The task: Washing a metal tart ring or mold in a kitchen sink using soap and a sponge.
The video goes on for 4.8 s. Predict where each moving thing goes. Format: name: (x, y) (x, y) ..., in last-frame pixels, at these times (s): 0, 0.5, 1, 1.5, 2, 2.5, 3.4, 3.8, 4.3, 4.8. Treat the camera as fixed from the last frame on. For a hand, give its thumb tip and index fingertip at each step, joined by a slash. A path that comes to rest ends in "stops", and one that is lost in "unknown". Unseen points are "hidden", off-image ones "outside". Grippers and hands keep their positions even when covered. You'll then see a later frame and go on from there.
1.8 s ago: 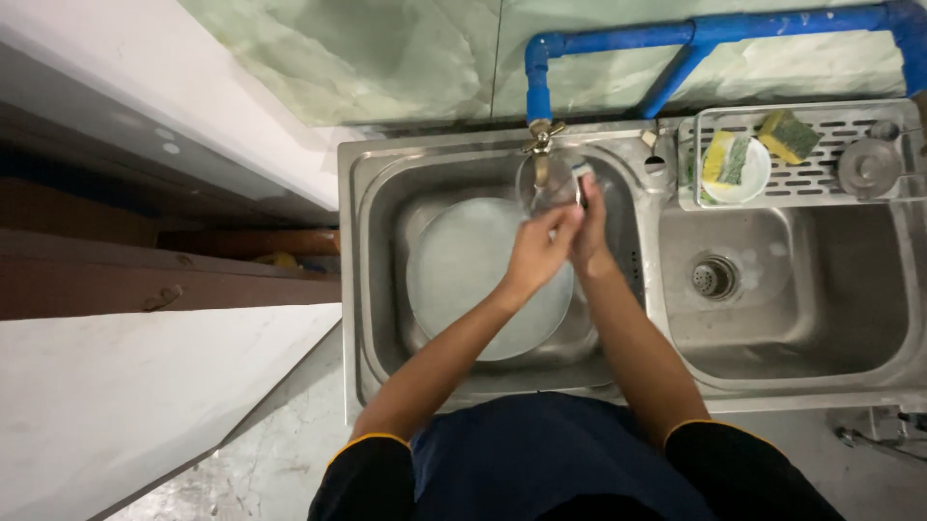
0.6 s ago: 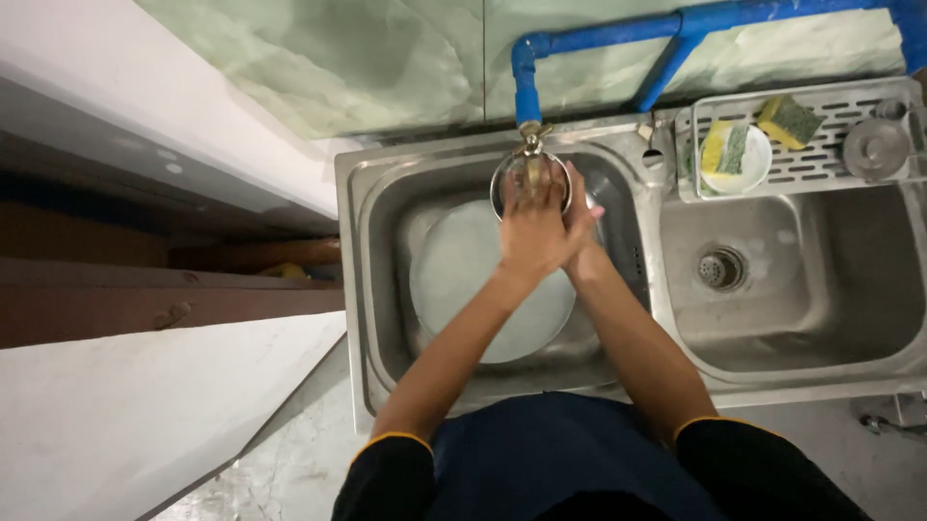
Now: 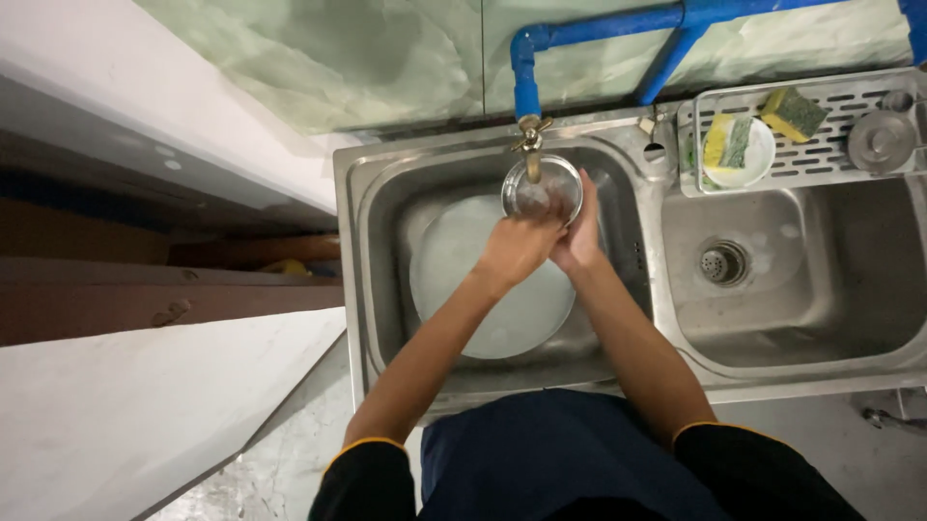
round metal ring mold: (542, 191) (525, 194) (505, 190) (542, 194) (535, 191) (545, 208) (531, 208) (513, 223) (534, 197) (519, 215)
left hand: (558, 234)/(555, 222) (493, 192)/(491, 176) (486, 179)/(485, 197) (519, 182)/(527, 185) (537, 200)/(510, 175) (527, 220)/(518, 183) (519, 187)/(504, 165) (475, 194)/(487, 209) (500, 187)/(501, 180) (497, 210)/(495, 202)
right hand: (583, 172)/(537, 177) (556, 173)/(540, 167) (514, 173)/(515, 184) (559, 173)/(569, 167) (553, 197)/(570, 176) (564, 190)/(548, 190) (571, 178)/(545, 178) (553, 199)/(530, 206) (562, 195)/(549, 183) (547, 208)/(543, 211)

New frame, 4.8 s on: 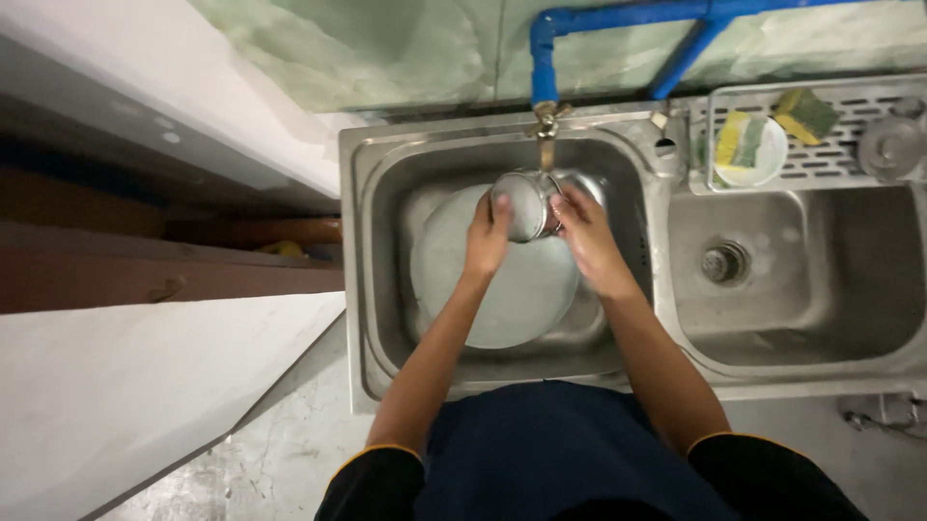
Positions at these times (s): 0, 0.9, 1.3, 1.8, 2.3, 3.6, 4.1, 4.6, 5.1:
round metal ring mold: (524, 205) (552, 199) (520, 185) (537, 192) (541, 202) (555, 239) (550, 243) (568, 260) (577, 270)
left hand: (504, 199)/(501, 191) (540, 157)/(549, 160) (521, 187)/(498, 162) (520, 160)/(507, 126) (543, 116)/(558, 122) (560, 112)/(568, 98) (533, 150)/(539, 121) (531, 168)/(546, 176) (497, 190)/(522, 182)
right hand: (554, 200)/(549, 202) (571, 179)/(562, 192) (565, 148)/(538, 152) (554, 201)/(554, 168) (557, 213)/(561, 176) (577, 252)/(575, 210) (568, 256)/(567, 220) (588, 275)/(586, 237) (597, 284)/(600, 246)

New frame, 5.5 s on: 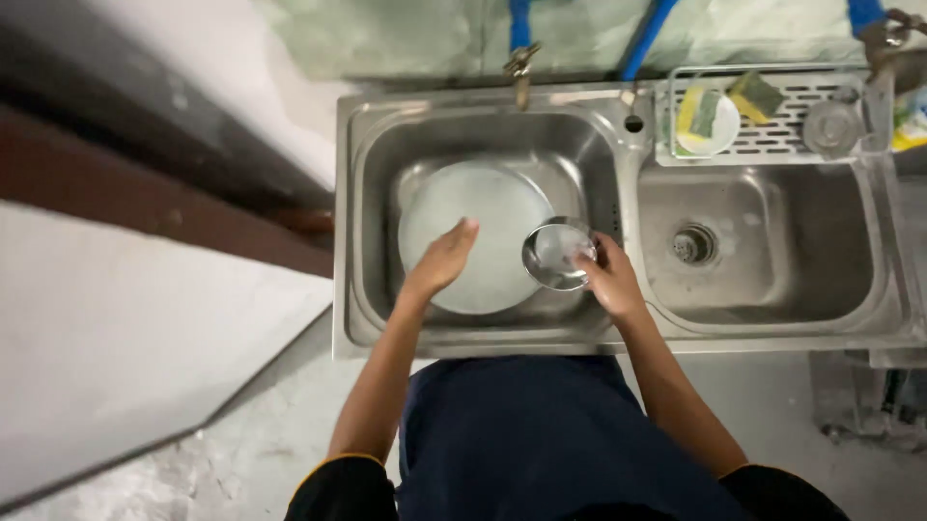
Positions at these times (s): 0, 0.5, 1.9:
round metal ring mold: (559, 253) (522, 278) (638, 286)
left hand: (471, 235)/(468, 228) (513, 273)/(475, 241) (417, 398)/(430, 303)
right hand: (579, 263)/(589, 239) (565, 296)/(556, 251) (599, 281)/(612, 295)

